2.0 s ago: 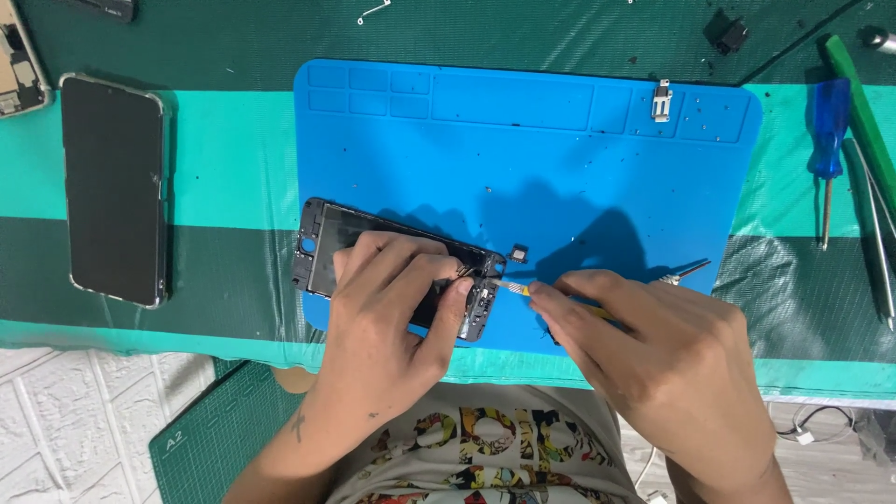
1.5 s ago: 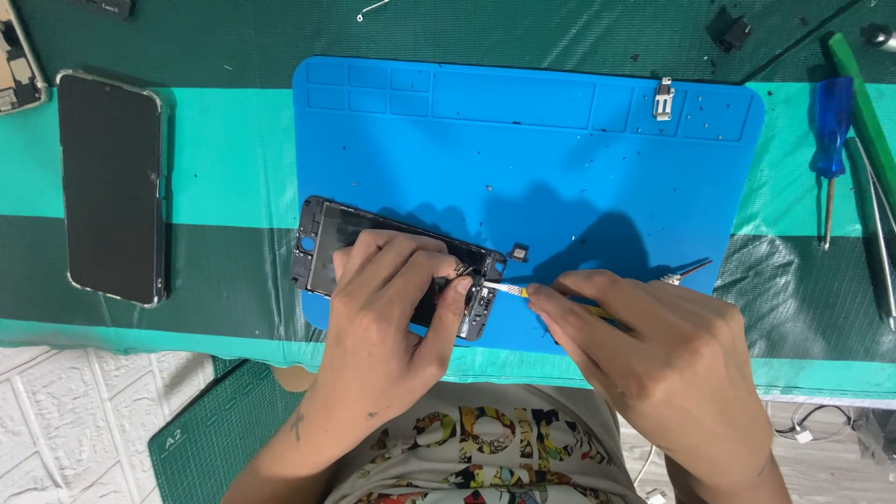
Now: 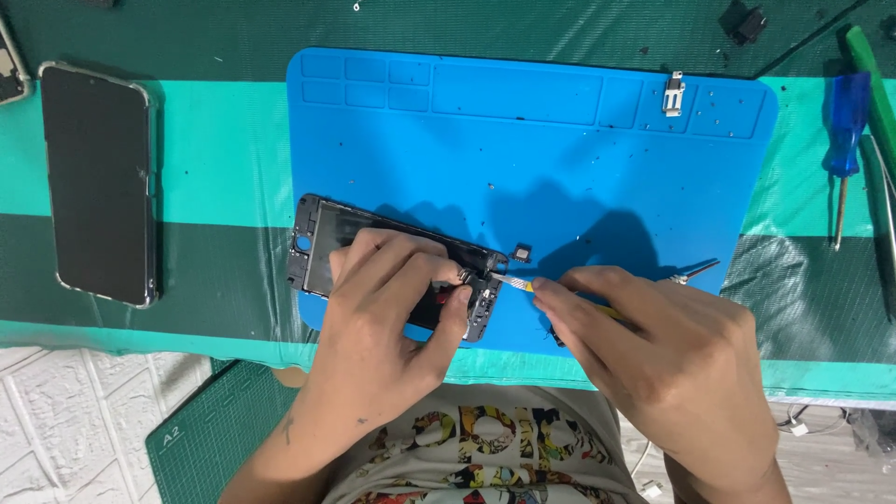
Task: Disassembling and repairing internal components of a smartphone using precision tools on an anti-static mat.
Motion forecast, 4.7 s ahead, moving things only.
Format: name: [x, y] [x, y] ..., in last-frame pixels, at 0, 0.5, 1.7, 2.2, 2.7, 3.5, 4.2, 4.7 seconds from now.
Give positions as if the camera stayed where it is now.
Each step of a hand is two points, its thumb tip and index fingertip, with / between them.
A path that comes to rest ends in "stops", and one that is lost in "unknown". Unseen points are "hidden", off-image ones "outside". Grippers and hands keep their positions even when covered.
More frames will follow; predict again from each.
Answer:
yellow-handled craft knife: [552, 293] [535, 313] [531, 293] [535, 292] [591, 307] [524, 312] [558, 315] [566, 313]
left hand: [465, 289]/[459, 285] [464, 294]/[466, 285] [466, 292]/[460, 288] [458, 286]/[448, 300] [466, 293]/[459, 289] [481, 307]/[450, 288] [464, 298]/[458, 290] [457, 295]/[453, 287]
right hand: [550, 313]/[541, 295] [514, 327]/[519, 282] [508, 308]/[524, 289] [517, 306]/[517, 258] [585, 329]/[595, 293] [509, 313]/[490, 285] [564, 317]/[516, 297] [569, 324]/[522, 297]

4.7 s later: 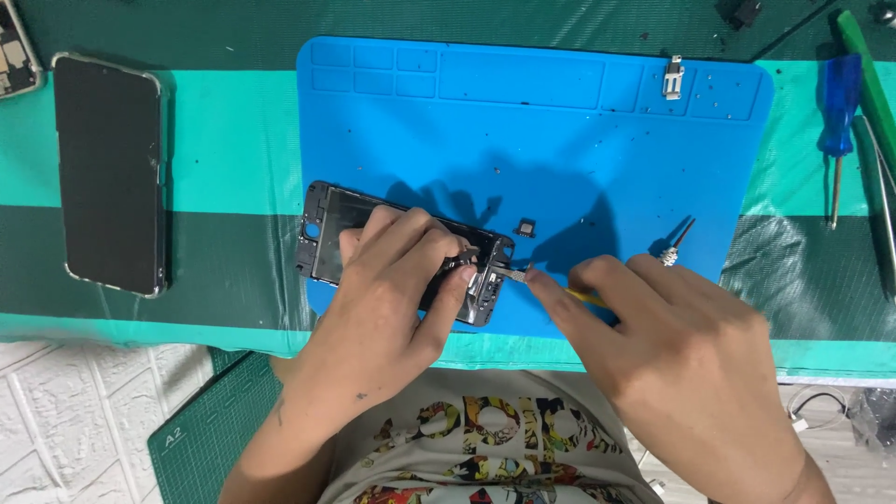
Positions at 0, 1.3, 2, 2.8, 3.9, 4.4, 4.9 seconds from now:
yellow-handled craft knife: [575, 294] [572, 309] [574, 306] [587, 305] [610, 410] [714, 260] [599, 20]
black phone screen assembly: [399, 251] [405, 252] [405, 251] [403, 254] [351, 348] stops
small black flex cable: [465, 260] [474, 263] [474, 261] [460, 262] [453, 389] [412, 298] [445, 12]
left hand: [469, 276]/[465, 270] [482, 283]/[469, 280] [480, 282]/[468, 281] [461, 279]/[447, 281] [475, 424]/[488, 387] [441, 314]/[449, 277] [408, 41]/[465, 0]
right hand: [578, 305]/[532, 278] [564, 316]/[526, 292] [562, 306]/[523, 290] [556, 309]/[531, 286] [506, 416]/[511, 397] [616, 263]/[611, 265] [599, 37]/[595, 15]

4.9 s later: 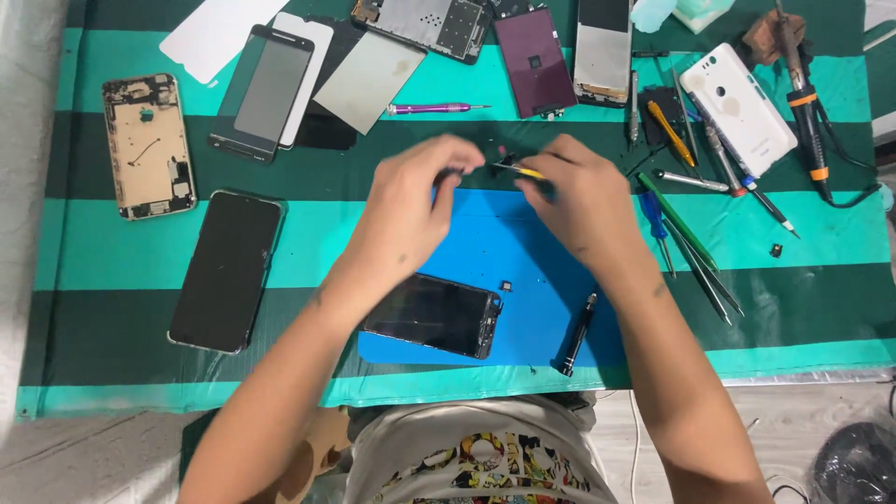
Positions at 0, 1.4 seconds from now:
yellow-handled craft knife: [529, 172] [551, 264]
black phone screen assembly: [431, 312] [470, 308]
left hand: [454, 176]/[482, 161] [494, 298]/[481, 289]
right hand: [530, 179]/[527, 170] [515, 274]/[520, 267]

